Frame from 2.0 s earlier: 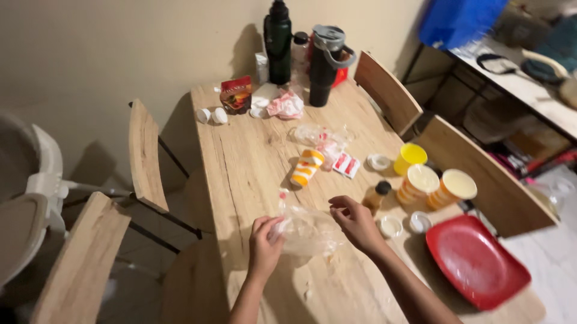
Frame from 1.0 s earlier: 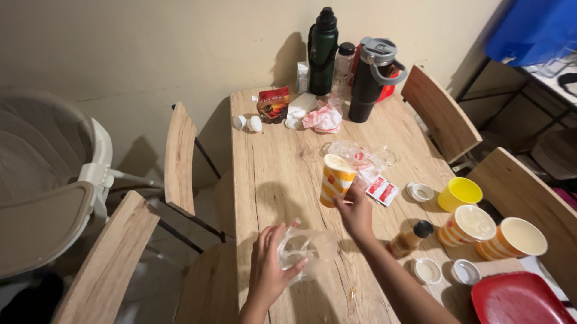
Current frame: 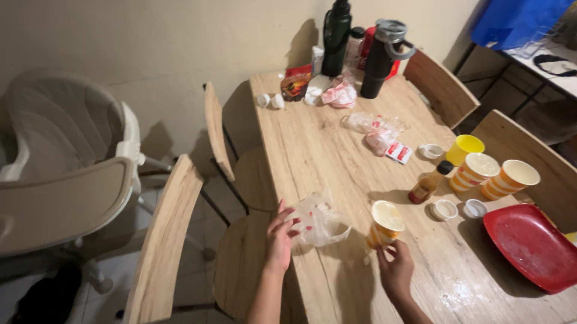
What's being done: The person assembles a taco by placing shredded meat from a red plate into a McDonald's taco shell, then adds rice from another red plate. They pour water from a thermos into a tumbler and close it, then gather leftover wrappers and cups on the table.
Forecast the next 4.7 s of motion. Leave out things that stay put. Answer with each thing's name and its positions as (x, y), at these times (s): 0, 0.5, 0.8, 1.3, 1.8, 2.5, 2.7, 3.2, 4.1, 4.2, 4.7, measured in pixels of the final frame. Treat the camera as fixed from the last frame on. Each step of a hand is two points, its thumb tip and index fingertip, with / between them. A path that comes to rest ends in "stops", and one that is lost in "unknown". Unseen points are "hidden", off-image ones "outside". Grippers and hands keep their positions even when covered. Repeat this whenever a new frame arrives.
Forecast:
orange-striped paper cup: (385, 225) (392, 237) (392, 237) (392, 237) (392, 237) (533, 207) outside outside outside outside outside
clear plastic cup lid: (388, 215) (403, 234) (403, 234) (403, 234) (403, 234) (539, 210) outside outside outside (563, 262) (526, 264)
left hand: (291, 222)/(291, 205) (281, 226)/(287, 217) (289, 229)/(298, 217) (271, 234)/(284, 222) (343, 227)/(347, 217) (428, 240)/(425, 228) (467, 264)/(471, 248) (510, 319)/(500, 262) outside/(481, 254) outside/(475, 252) (482, 309)/(463, 256)
right hand: (378, 246)/(386, 243) (392, 265)/(408, 259) (326, 271)/(331, 244) (328, 254)/(325, 241) (386, 263)/(396, 239) (510, 255)/(528, 242) (508, 258)/(525, 238) (496, 279)/(503, 249) (488, 287)/(487, 246) (482, 290)/(480, 248) (466, 289)/(464, 246)

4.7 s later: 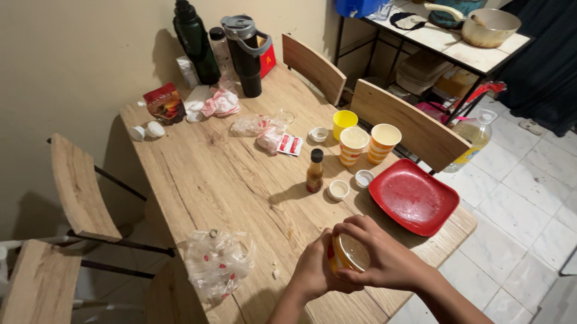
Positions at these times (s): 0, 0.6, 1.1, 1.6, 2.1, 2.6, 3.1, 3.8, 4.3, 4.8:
orange-striped paper cup: (346, 255) (328, 251) (323, 260) (303, 252) (298, 254) (300, 261) (299, 263) (306, 264) (304, 251) (296, 231)
clear plastic cup lid: (353, 252) (342, 244) (339, 245) (337, 260) (336, 269) stops
left hand: (362, 286)/(344, 236) (340, 279)/(321, 230) (335, 285)/(319, 235) (327, 279)/(296, 232) (317, 275)/(292, 231) (319, 279)/(296, 236) (311, 277)/(293, 242) (323, 277)/(299, 240) (318, 256)/(296, 235) (315, 245)/(295, 224)
right hand: (342, 276)/(336, 231) (331, 266)/(329, 229) (328, 254)/(331, 229) (335, 242)/(337, 241) (333, 266)/(319, 239) (321, 282)/(306, 259) (323, 284)/(313, 261) (324, 287)/(317, 280) (300, 265)/(303, 267) (338, 226)/(339, 209)

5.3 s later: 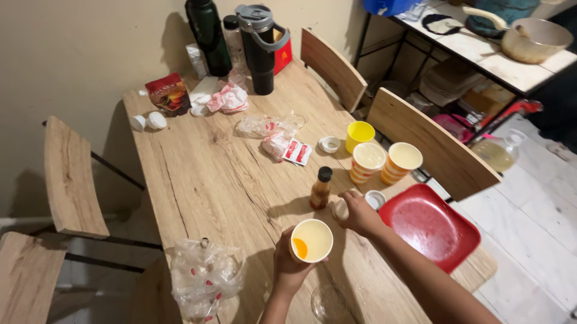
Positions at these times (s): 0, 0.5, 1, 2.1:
orange-striped paper cup: (310, 242) (302, 235) (309, 233) (326, 242)
small white sauce cup: (341, 209) (338, 204) (347, 209) (324, 246)
left hand: (327, 256)/(304, 229) (320, 248)/(295, 222) (328, 244)/(303, 222) (344, 259)/(319, 229)
right hand: (341, 223)/(339, 195) (335, 217)/(333, 196) (345, 225)/(342, 191) (360, 230)/(345, 200)

